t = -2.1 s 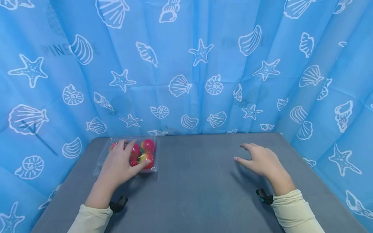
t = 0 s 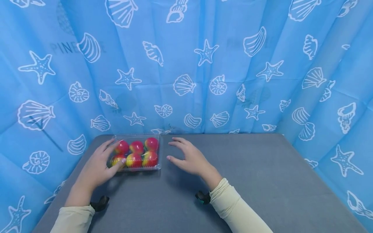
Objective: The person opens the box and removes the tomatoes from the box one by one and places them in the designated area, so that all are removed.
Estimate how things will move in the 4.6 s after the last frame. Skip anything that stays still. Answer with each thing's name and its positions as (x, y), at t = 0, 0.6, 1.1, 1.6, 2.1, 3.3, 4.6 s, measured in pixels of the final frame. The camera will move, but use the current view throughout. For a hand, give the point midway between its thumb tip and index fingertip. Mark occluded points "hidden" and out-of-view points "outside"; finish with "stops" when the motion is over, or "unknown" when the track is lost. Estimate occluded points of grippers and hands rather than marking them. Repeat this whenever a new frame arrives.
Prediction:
clear plastic clamshell box: (136, 154) (136, 154) (141, 151) (144, 152) (164, 156) (192, 169) (191, 169)
red and yellow tomato: (152, 144) (151, 143) (156, 141) (159, 142) (178, 145) (207, 158) (206, 158)
left hand: (127, 152) (126, 156) (132, 156) (135, 156) (155, 162) (183, 177) (169, 161)
right hand: (172, 151) (150, 156) (152, 156) (156, 158) (178, 163) (209, 180) (222, 157)

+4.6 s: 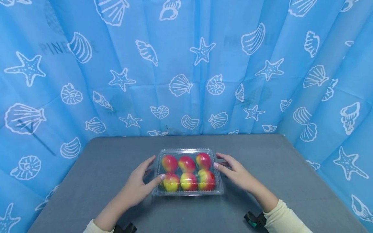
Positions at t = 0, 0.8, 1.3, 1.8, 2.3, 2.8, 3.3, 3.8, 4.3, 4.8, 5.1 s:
left hand: (164, 165) (164, 168) (164, 169) (165, 176) (165, 174) (165, 175) (165, 176) (160, 170) (157, 166) (157, 169) (159, 171)
right hand: (220, 160) (218, 164) (218, 166) (217, 173) (216, 172) (217, 172) (217, 174) (221, 167) stops

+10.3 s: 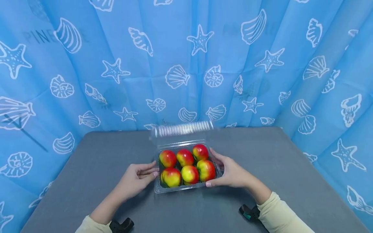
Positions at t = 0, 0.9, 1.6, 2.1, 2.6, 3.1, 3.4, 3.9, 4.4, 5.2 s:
clear plastic clamshell box: (186, 166) (188, 171) (190, 175) (190, 175) (190, 175) (190, 175) (190, 175) (190, 175) (190, 177) (191, 180)
red and yellow tomato: (200, 153) (203, 160) (205, 163) (205, 164) (205, 164) (205, 164) (205, 164) (205, 164) (205, 163) (207, 169)
left hand: (161, 168) (161, 173) (162, 175) (164, 170) (172, 173) (176, 179) stops
right hand: (213, 165) (218, 169) (220, 167) (220, 165) (218, 166) (215, 170) (214, 170) (211, 166) stops

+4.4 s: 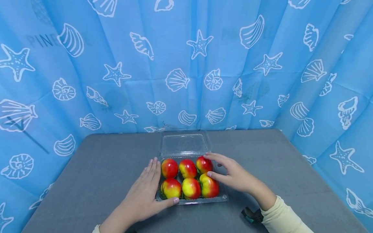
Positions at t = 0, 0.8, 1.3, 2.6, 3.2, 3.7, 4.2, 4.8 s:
red and yellow tomato: (204, 164) (206, 171) (207, 171) (208, 167) (210, 159) (219, 151) (225, 148) (228, 151)
right hand: (209, 166) (208, 167) (208, 169) (210, 164) (217, 155) (227, 146) (233, 144) (236, 145)

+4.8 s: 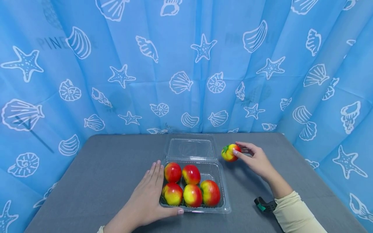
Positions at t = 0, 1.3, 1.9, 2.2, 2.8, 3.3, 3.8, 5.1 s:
right hand: (239, 147) (238, 154) (239, 155) (240, 155) (241, 153) (240, 150) (229, 156) (219, 190)

